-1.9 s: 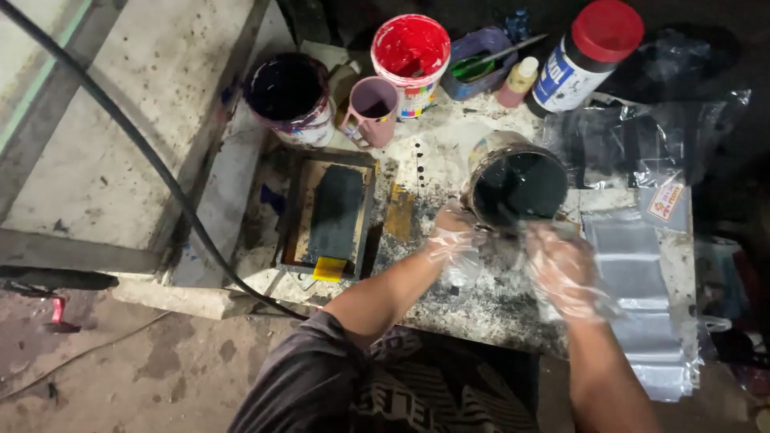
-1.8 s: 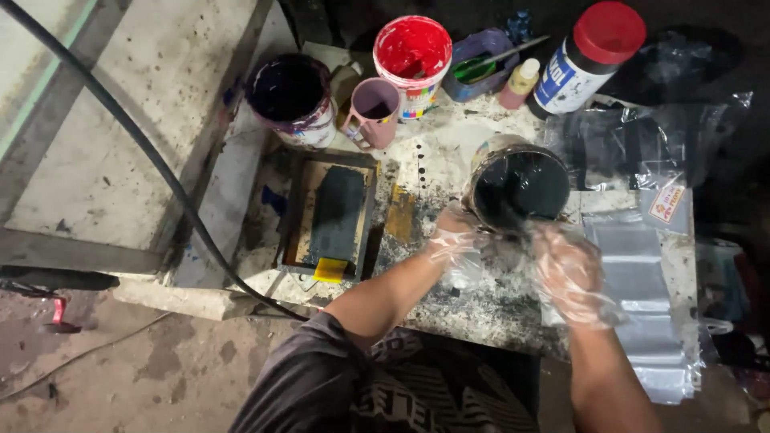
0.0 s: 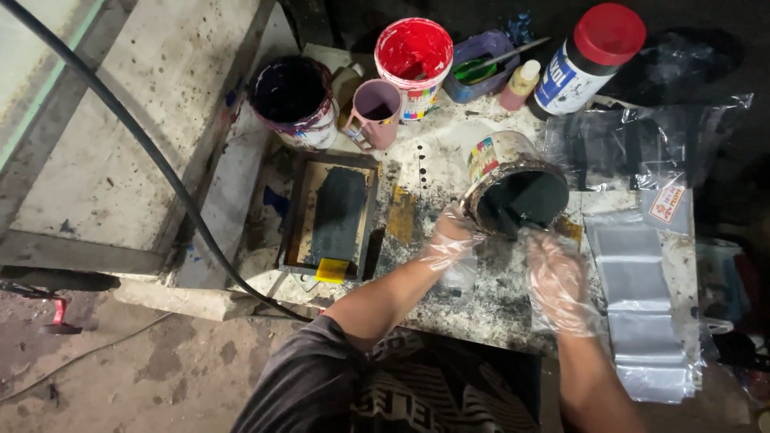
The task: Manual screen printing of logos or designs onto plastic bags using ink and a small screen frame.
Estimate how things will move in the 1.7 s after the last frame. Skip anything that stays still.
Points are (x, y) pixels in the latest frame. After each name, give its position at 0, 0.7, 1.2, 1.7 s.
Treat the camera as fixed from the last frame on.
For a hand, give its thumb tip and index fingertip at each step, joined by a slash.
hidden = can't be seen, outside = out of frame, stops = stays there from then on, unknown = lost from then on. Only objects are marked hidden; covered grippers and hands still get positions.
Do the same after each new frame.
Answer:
ink-coated stirring stick: (522, 225) (524, 229) (537, 213) (525, 218)
left hand: (487, 234)/(472, 233) (480, 228)/(482, 223) (474, 229)/(473, 226) (471, 236)/(464, 236)
right hand: (566, 256)/(565, 227) (562, 281)/(550, 245) (581, 285)/(551, 231) (590, 327)/(551, 250)

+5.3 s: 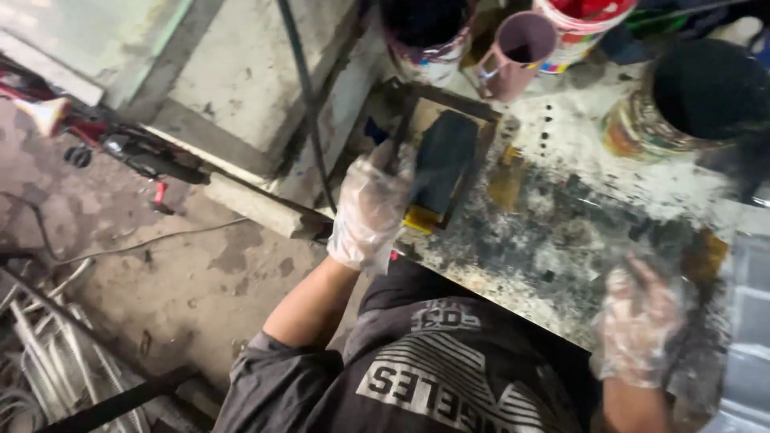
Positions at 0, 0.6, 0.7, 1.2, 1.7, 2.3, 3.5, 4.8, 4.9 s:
small wooden screen frame: (439, 159) (444, 158) (444, 159) (443, 156) (433, 158) (499, 195) (674, 262) (681, 273) (680, 273)
yellow squeegee: (420, 220) (424, 217) (425, 218) (425, 218) (419, 219) (473, 255) (658, 326) (665, 338) (663, 338)
left hand: (412, 165)/(401, 145) (375, 175)/(368, 181) (373, 177)/(366, 183) (372, 189)/(366, 190) (372, 204)/(368, 204) (406, 194)/(394, 196) (585, 256)/(556, 254) (578, 283)/(562, 284) (576, 284)/(559, 284)
right hand: (630, 263)/(625, 260) (460, 267)/(459, 257) (452, 265)/(450, 254) (553, 288)/(563, 268) (640, 310)/(682, 299) (659, 323)/(689, 307) (654, 353)/(654, 337) (676, 358)/(678, 352) (679, 361)/(680, 352)

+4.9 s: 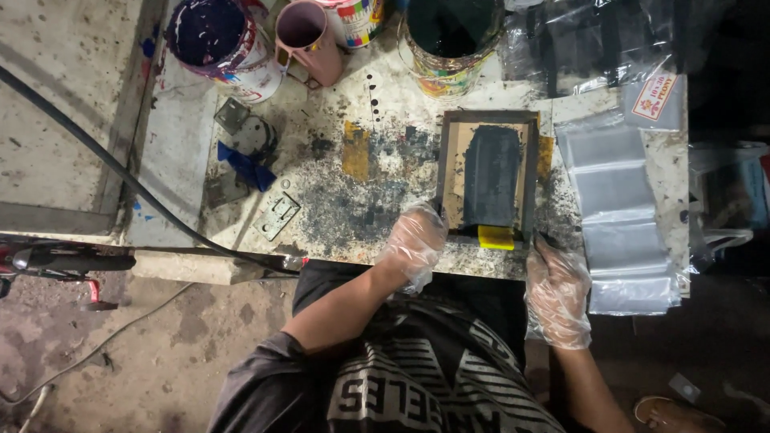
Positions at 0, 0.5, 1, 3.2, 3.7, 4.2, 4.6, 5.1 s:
paint-stained bucket of dark ink: (451, 43) (451, 43) (451, 43) (451, 43) (478, 37) (487, 76) (490, 84) (476, 82)
ink-coated stirring stick: hidden hidden hidden hidden (481, 18) (495, 96) (505, 94) (505, 110)
small wooden screen frame: (488, 176) (485, 180) (476, 179) stops
left hand: (413, 220)/(402, 226) (414, 240)/(400, 240) (421, 219)/(414, 224) (407, 96)/(408, 102) (455, 87)/(451, 91) (455, 127)/(449, 121) (447, 128)/(445, 134) (446, 123)/(444, 134)
right hand: (531, 252)/(529, 245) (578, 265)/(573, 255) (548, 224)/(551, 221) (557, 87)/(510, 84) (484, 16)/(500, 19) (511, 108)/(513, 103) (512, 108)/(514, 101) (526, 115)/(531, 118)

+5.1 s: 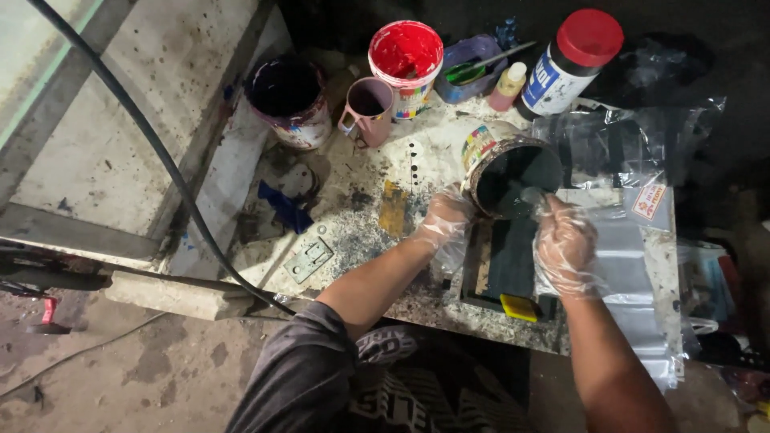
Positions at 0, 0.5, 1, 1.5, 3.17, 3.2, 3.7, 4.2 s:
paint-stained bucket of dark ink: (511, 172) (512, 172) (512, 172) (510, 169) (505, 156) stops
ink-coated stirring stick: (534, 198) (538, 193) (545, 197) (546, 207) (562, 257) (562, 257) (564, 249) (566, 255)
left hand: (482, 202)/(477, 209) (482, 207)/(475, 217) (468, 225)/(464, 232) (467, 219)/(465, 229) (472, 206)/(473, 209) (472, 205)/(473, 208) (466, 204)/(472, 209) (466, 192)/(470, 194)
right hand: (553, 206)/(556, 209) (563, 216)/(573, 205) (582, 219)/(585, 208) (584, 225)/(589, 218) (626, 312)/(606, 305) (625, 309)/(604, 304) (620, 286)/(598, 289) (626, 297)/(607, 282)

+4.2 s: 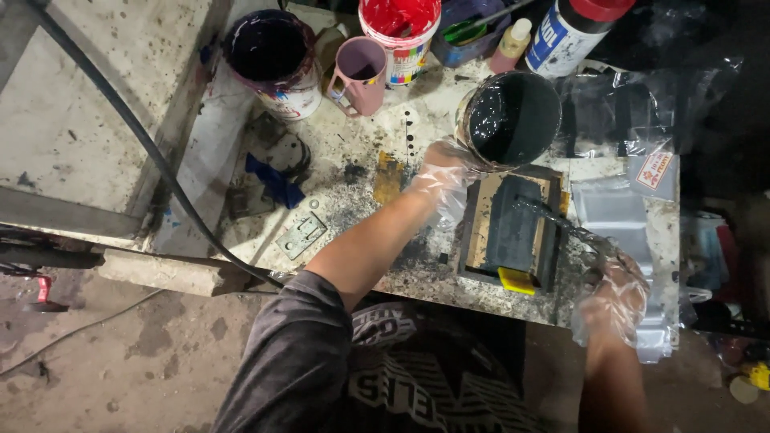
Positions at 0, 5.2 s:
paint-stained bucket of dark ink: (509, 120) (487, 105)
yellow squeegee: (516, 280) (523, 181)
left hand: (465, 161)/(469, 162) (454, 239)/(480, 217)
right hand: (627, 268)/(609, 253) (527, 175)/(537, 186)

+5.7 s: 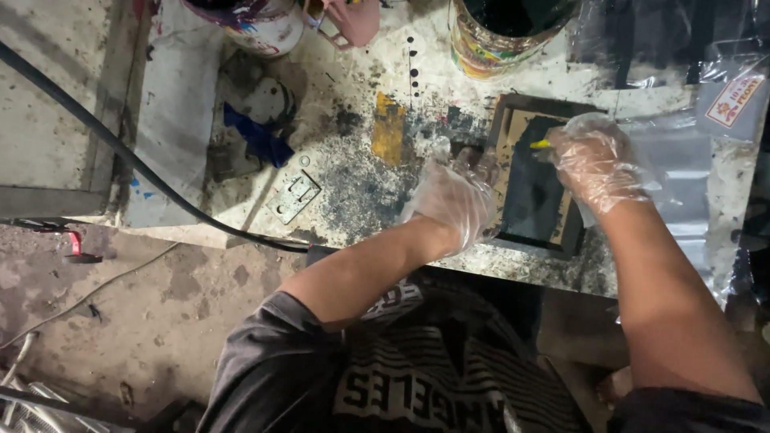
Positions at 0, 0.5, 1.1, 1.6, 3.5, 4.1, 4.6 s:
yellow squeegee: (545, 144) (530, 199) (554, 148) (541, 150) (544, 135) (536, 174) (529, 210)
left hand: (445, 212)/(457, 226) (461, 222)/(468, 195) (460, 232)/(463, 203) (454, 220)/(464, 201) (441, 212)/(455, 229) (460, 212)/(467, 196) (454, 215)/(464, 229)
right hand: (554, 139)/(562, 155) (547, 205)/(552, 194) (559, 155)/(583, 162) (547, 156)/(558, 149) (552, 131)/(564, 149) (539, 177)/(556, 184) (574, 199)/(562, 207)

